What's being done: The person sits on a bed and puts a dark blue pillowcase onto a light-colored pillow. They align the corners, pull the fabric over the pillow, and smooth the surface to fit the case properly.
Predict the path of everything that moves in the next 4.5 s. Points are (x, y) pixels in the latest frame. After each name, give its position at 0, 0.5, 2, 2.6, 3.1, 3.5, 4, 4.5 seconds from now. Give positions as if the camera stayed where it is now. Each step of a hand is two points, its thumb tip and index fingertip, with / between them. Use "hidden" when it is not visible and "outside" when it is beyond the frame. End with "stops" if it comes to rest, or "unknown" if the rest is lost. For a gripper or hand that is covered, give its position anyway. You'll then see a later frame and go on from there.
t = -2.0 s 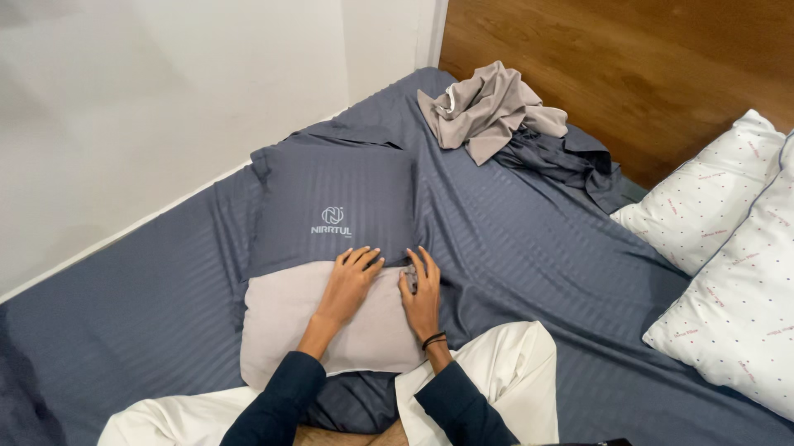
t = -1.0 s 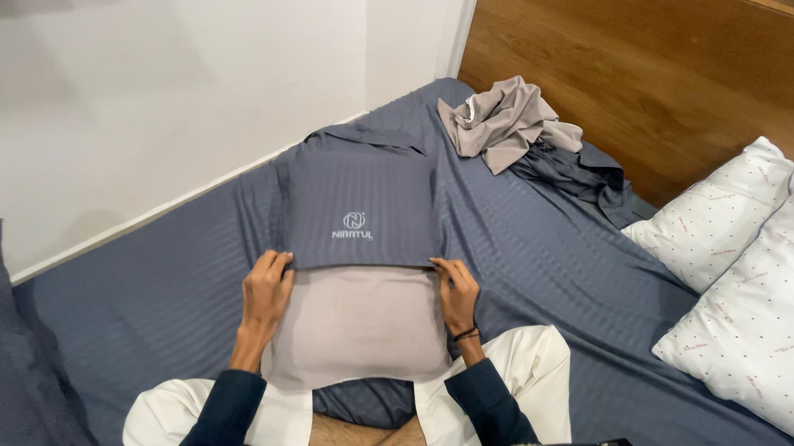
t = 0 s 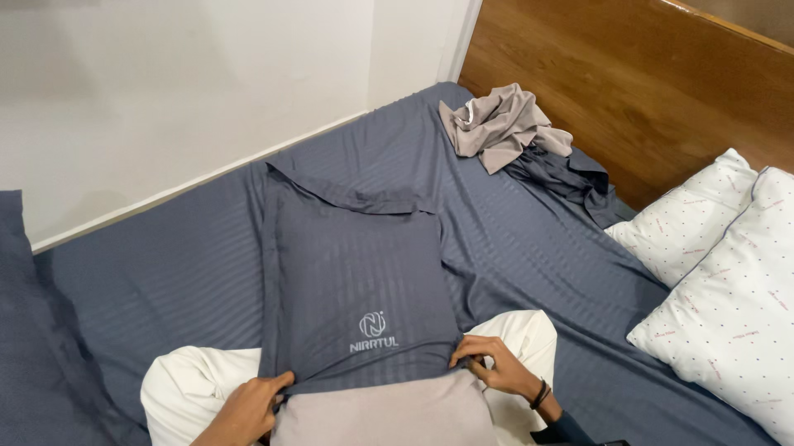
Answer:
left hand: (274, 399)/(293, 380) (357, 257)/(344, 241) (300, 269)/(302, 274) (291, 288)/(292, 281) (283, 294)/(286, 290) (316, 277)/(315, 269) (311, 281)/(309, 288) (290, 284)/(285, 275)
right hand: (474, 364)/(452, 361) (392, 248)/(392, 234) (426, 256)/(425, 253) (438, 261)/(438, 255) (444, 264)/(444, 258) (422, 261)/(423, 260) (430, 267)/(428, 271) (442, 266)/(441, 259)

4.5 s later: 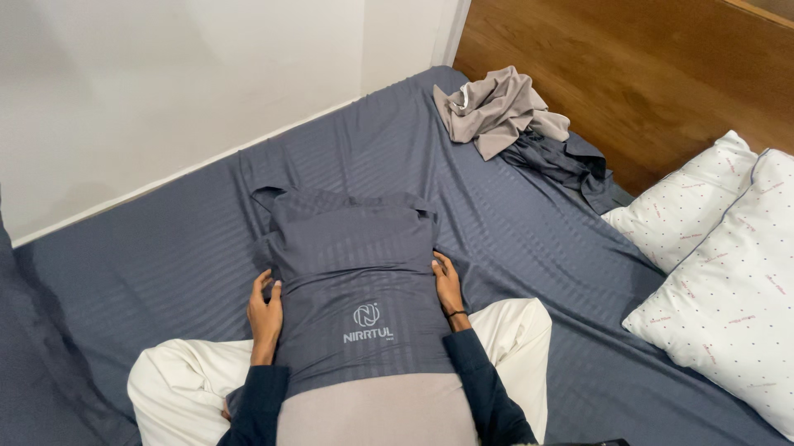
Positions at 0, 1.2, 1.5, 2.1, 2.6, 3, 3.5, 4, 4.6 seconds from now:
dark blue pillowcase with logo: (357, 290) (342, 284) (341, 282) (345, 281) (349, 282) (368, 290) (362, 297) (351, 292) (352, 295)
light beige pillow: (376, 414) (403, 401) (410, 397) (412, 400) (414, 400) (406, 404) (398, 409) (377, 409) (381, 411)
left hand: (276, 282)/(270, 273) (425, 255)/(420, 239) (435, 237)/(431, 226) (438, 266)/(440, 257) (415, 257)/(411, 255) (381, 255)/(376, 246) (366, 262)/(360, 262) (304, 264)/(298, 253) (290, 270)/(290, 272)
right hand: (433, 261)/(432, 253) (444, 258)/(436, 253) (440, 258)/(431, 247) (437, 268)/(428, 252) (423, 263)/(424, 246) (422, 274)/(422, 270) (388, 260)/(387, 251) (384, 261)/(384, 258) (403, 258)/(403, 258)

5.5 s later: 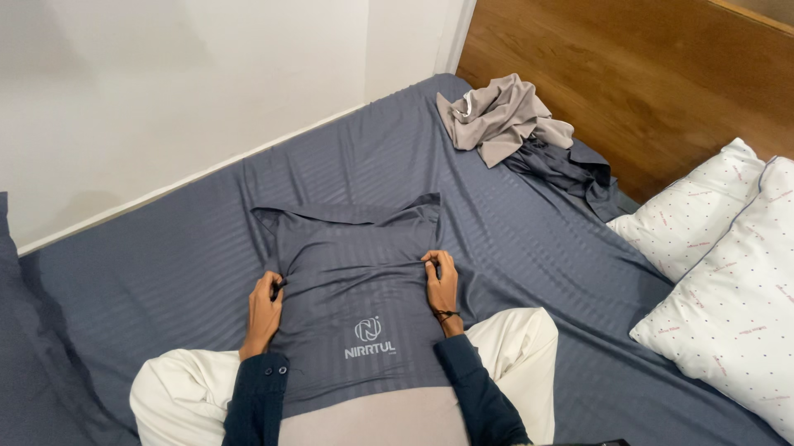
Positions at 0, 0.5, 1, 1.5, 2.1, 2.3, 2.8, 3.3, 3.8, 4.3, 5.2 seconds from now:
dark blue pillowcase with logo: (357, 302) (357, 301) (362, 299) (360, 302) (362, 303) (362, 303) (357, 301) (358, 301) (357, 302) (362, 305) (356, 202)
light beige pillow: (375, 420) (377, 416) (381, 415) (382, 414) (379, 416) (380, 416) (376, 414) (376, 412) (372, 414) (375, 419) (371, 369)
left hand: (282, 287)/(278, 281) (284, 287)/(283, 281) (317, 268)/(316, 261) (289, 278)/(290, 274) (288, 306)/(291, 270) (288, 309)/(289, 270) (284, 290)/(281, 281) (277, 297)/(276, 293) (275, 282)/(272, 266) (292, 295)/(287, 285) (312, 229)/(284, 211)
right hand: (429, 262)/(428, 260) (426, 257)/(429, 254) (413, 257)/(416, 254) (415, 261)/(417, 261) (434, 268)/(429, 249) (431, 270)/(429, 248) (423, 261)/(426, 258) (424, 253)/(431, 256) (423, 261)/(423, 250) (428, 272)/(428, 269) (416, 226)/(426, 193)

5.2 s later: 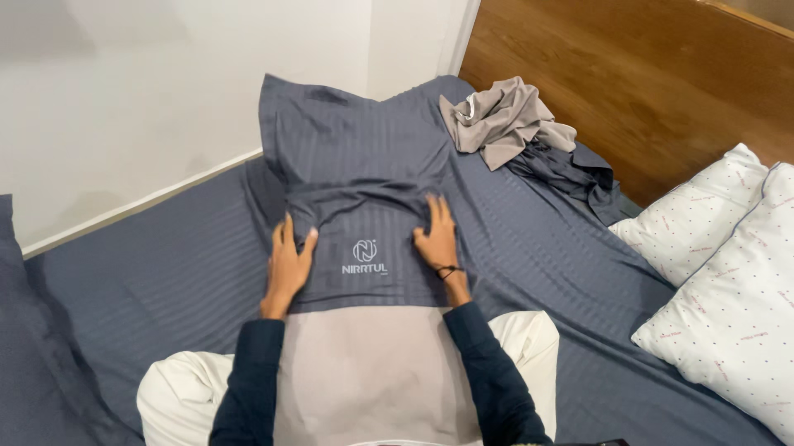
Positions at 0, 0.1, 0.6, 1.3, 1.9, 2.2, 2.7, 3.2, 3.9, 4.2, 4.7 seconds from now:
dark blue pillowcase with logo: (360, 204) (360, 225) (361, 229) (366, 238) (365, 237) (368, 232) (364, 234) (362, 233) (358, 231) (364, 232) (362, 239)
light beige pillow: (375, 374) (377, 368) (371, 374) (368, 386) (366, 385) (377, 373) (383, 374) (352, 366) (346, 366) (370, 365) (370, 373)
left hand: (315, 232)/(287, 214) (319, 264)/(294, 248) (348, 309)/(340, 284) (317, 331)/(327, 315) (297, 313)/(294, 303) (301, 327)/(289, 324) (355, 346)/(354, 328) (447, 395)/(458, 362) (445, 391)/(455, 345) (384, 312)/(380, 292) (377, 319)/(375, 297)
right hand: (420, 229)/(430, 195) (408, 255)/(413, 228) (382, 312)/(383, 266) (391, 311)/(388, 293) (404, 332)/(402, 326) (433, 293)/(431, 285) (454, 301)/(453, 290) (460, 302)/(458, 297) (461, 323)/(458, 307) (418, 308)/(409, 290) (419, 333)/(412, 323)

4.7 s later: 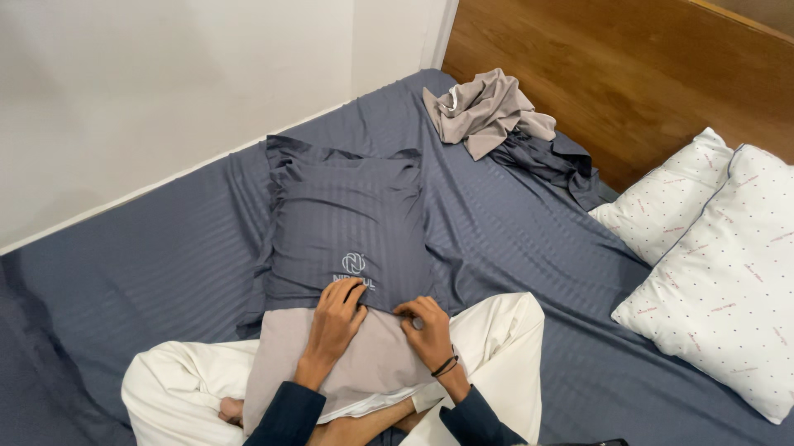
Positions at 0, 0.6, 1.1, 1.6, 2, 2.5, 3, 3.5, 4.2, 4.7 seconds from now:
light beige pillow: (357, 359) (349, 357) (357, 350) (356, 350) (359, 340) (363, 344) (373, 348) (371, 351) (361, 350) (369, 351)
left hand: (363, 306)/(361, 286) (310, 308)/(310, 294) (264, 307)/(256, 291) (262, 303)/(262, 287) (279, 312)/(270, 301) (271, 319)/(274, 324) (268, 357)/(257, 346) (296, 320)/(298, 301) (290, 334)/(290, 320) (296, 334)/(294, 325)
right hand: (405, 319)/(399, 310) (375, 312)/(369, 307) (334, 383)/(299, 340) (306, 398)/(277, 364) (319, 363)/(301, 332) (308, 369)/(283, 336) (315, 373)/(291, 344) (302, 396)/(288, 355) (357, 333)/(342, 313) (442, 292)/(437, 277)

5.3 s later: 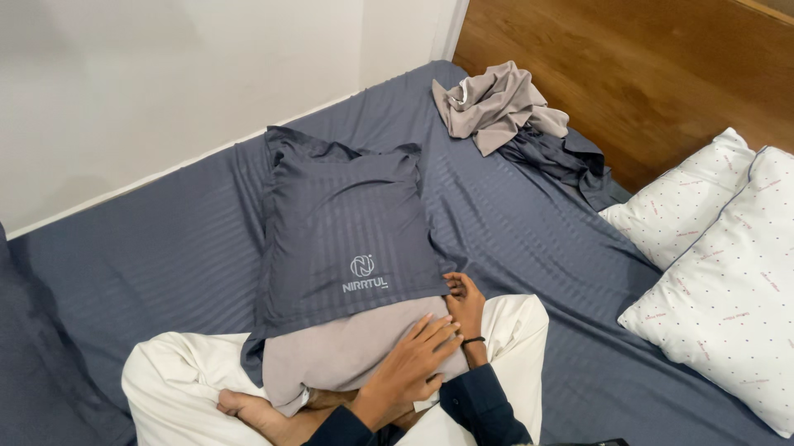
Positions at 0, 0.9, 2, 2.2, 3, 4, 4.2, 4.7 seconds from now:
dark blue pillowcase with logo: (346, 230) (356, 231) (351, 236) (353, 239) (350, 248) stops
light beige pillow: (357, 349) (352, 348) (370, 362) (372, 365) (368, 379) stops
left hand: (441, 375)/(456, 338) (433, 341)/(439, 323) (327, 327)/(335, 308) (332, 336)/(337, 323) (280, 365)/(284, 349) (326, 267)/(323, 265) stops
right hand: (450, 294)/(447, 276) (466, 325)/(460, 296) (433, 332)/(429, 323) (422, 329)/(417, 318) (449, 343)/(450, 337) (394, 258)/(399, 256) (387, 262)/(390, 252) (398, 259)/(398, 258)

